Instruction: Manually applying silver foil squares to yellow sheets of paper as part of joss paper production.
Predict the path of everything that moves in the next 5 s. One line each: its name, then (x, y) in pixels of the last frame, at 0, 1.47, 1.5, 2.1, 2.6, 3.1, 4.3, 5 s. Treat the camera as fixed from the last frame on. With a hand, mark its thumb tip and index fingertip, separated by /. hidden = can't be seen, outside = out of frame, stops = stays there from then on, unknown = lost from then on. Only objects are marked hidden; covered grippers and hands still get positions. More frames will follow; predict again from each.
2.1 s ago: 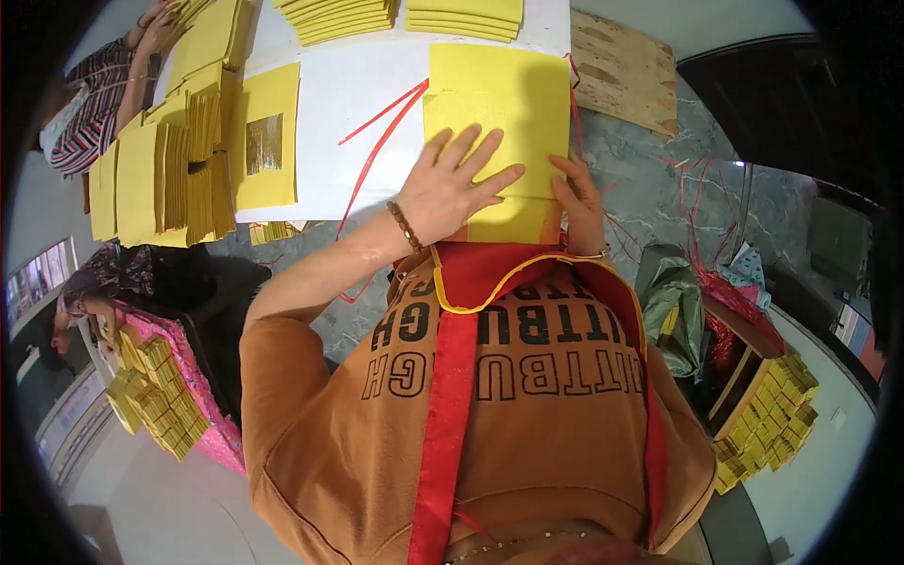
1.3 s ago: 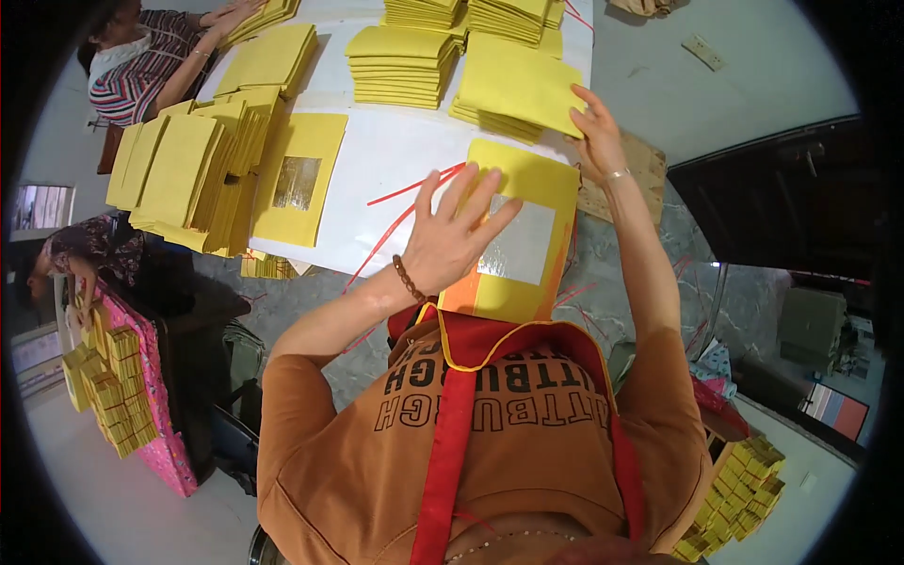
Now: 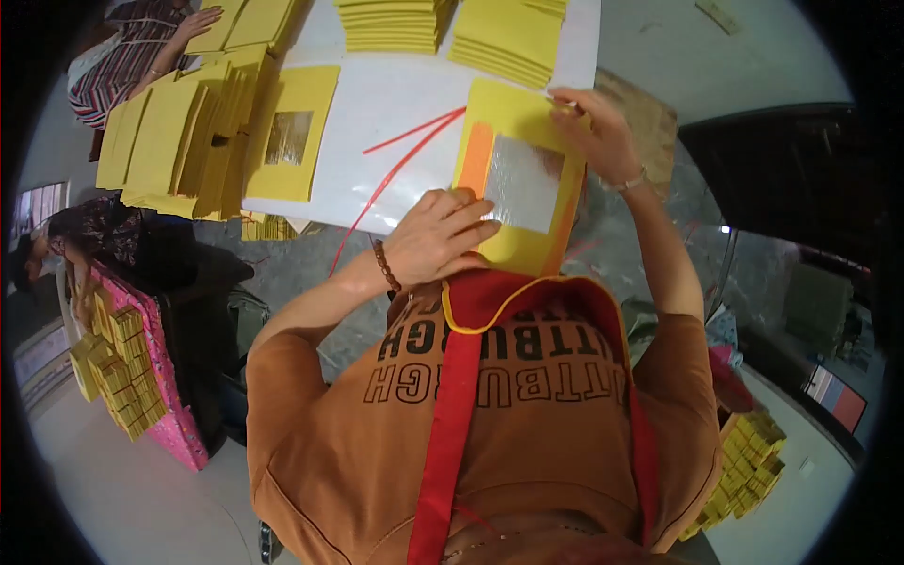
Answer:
bundle of yellow joss paper sheets: (520, 178) (511, 210) (510, 208) (524, 211) (520, 184) (510, 175) (505, 180) (527, 92)
left hand: (472, 254)/(494, 222) (468, 213)/(468, 218) (467, 211)/(468, 217) (461, 207)/(489, 188) (464, 201)/(462, 191) (469, 180)/(467, 159) (496, 230)/(526, 192) (497, 172)/(528, 148)
right hand: (556, 118)/(554, 97) (572, 206)/(555, 200) (569, 209)/(554, 201) (565, 214)/(559, 206) (553, 224)/(551, 207) (549, 199)/(555, 172) (525, 251)/(524, 216) (586, 118)/(585, 93)

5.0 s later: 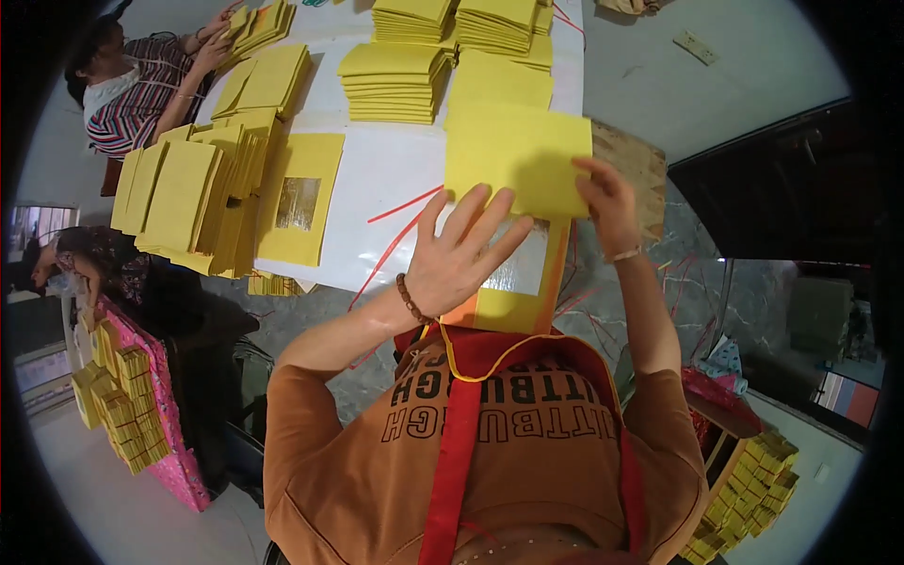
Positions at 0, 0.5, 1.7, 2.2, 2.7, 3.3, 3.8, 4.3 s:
bundle of yellow joss paper sheets: (517, 161) (493, 94) (492, 103) hidden hidden hidden hidden hidden
bundle of yellow joss paper sheets: (514, 257) (514, 257) (514, 257) (514, 257) (514, 257) (514, 257) (509, 259) (512, 281)
left hand: (491, 244)/(517, 222) (475, 268)/(490, 244) (499, 288)/(512, 267) (477, 306)/(489, 276) (457, 240)/(451, 217) (455, 327)/(473, 295) (463, 303)/(463, 292) (460, 284)/(458, 283)
right hand: (571, 184)/(569, 159) (531, 112)/(526, 102) (520, 113)/(489, 97) (549, 270)/(540, 258) (538, 269)/(558, 229) (529, 298)/(526, 283) (559, 287)/(535, 280) (532, 303)/(531, 281)

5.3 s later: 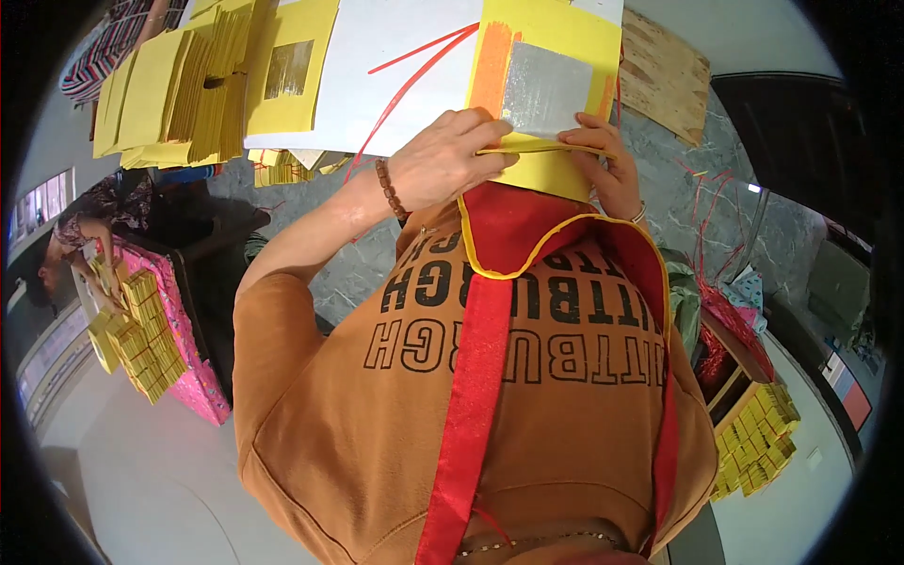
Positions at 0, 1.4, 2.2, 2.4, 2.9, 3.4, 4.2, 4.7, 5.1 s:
bundle of yellow joss paper sheets: (544, 138) (550, 129) (557, 124) (556, 85) (543, 79) (544, 78) (536, 83) (546, 61) outside
left hand: (487, 176)/(512, 156) (482, 129)/(496, 71) (477, 141)/(488, 117) (484, 92)/(472, 95) (482, 82)/(471, 51) (520, 109)/(545, 62) (525, 141)/(558, 105) (524, 113)/(552, 81) (528, 68)/(559, 42)
right hand: (576, 155)/(567, 139) (589, 146)/(583, 123) (588, 161)/(584, 144) (590, 134)/(587, 120) (586, 112)/(601, 86) (583, 113)/(592, 94) (581, 129)/(585, 108) (619, 117)/(626, 95) (632, 8)/outside

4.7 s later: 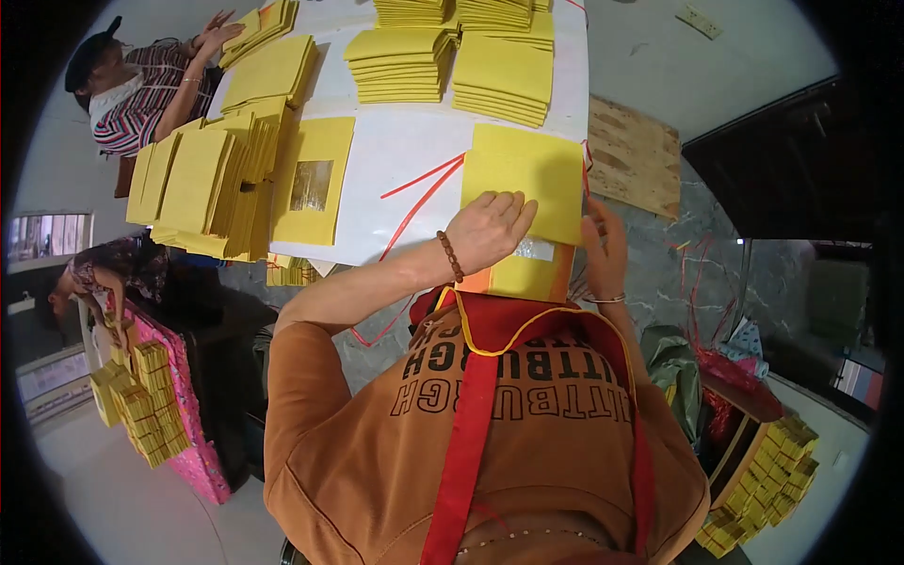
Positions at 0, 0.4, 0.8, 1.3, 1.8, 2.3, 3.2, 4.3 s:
bundle of yellow joss paper sheets: (523, 186) (526, 99) (505, 64) (500, 71) (503, 84) stops
bundle of yellow joss paper sheets: hidden (523, 214) (523, 214) (523, 214) (523, 214) (523, 220) (520, 252) (535, 206)
left hand: (509, 232)/(529, 203) (508, 200)/(529, 176) (498, 244)/(514, 223) (499, 244)/(511, 227) (484, 282)/(498, 253) (480, 268)/(485, 259) (476, 251)/(478, 254) (481, 221)/(471, 221)
right hand: (587, 223)/(591, 201) (588, 124)/(588, 95) (537, 77)/(541, 64) (532, 83)/(539, 69) (553, 192)/(546, 178) (572, 233)/(557, 230) (578, 244)/(563, 232) (565, 236)/(570, 215)

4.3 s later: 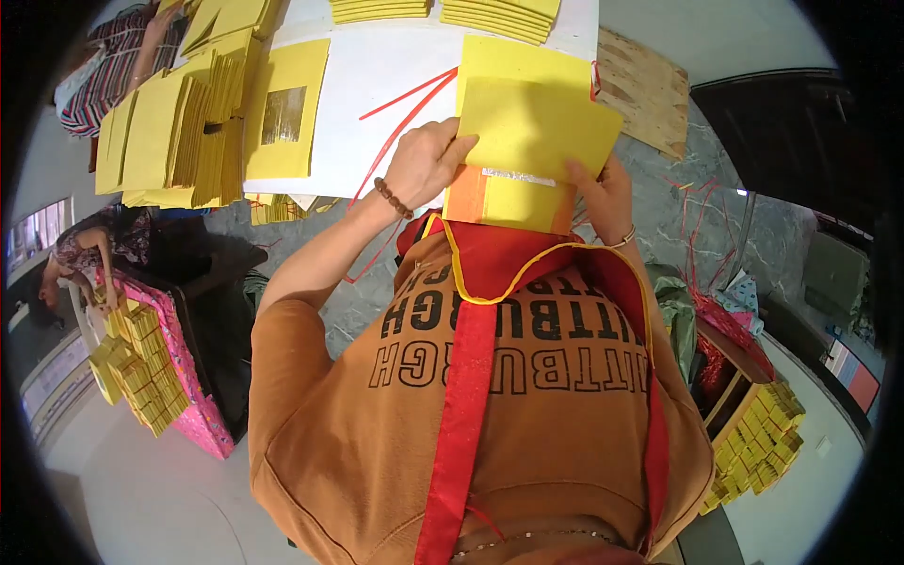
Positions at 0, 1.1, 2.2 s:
bundle of yellow joss paper sheets: (537, 127) (521, 120) (528, 94)
left hand: (473, 141)/(462, 142) (513, 190)/(524, 130) (499, 144)/(526, 112)
right hand: (570, 162)/(576, 140) (558, 147)/(578, 116) (606, 132)/(611, 115)

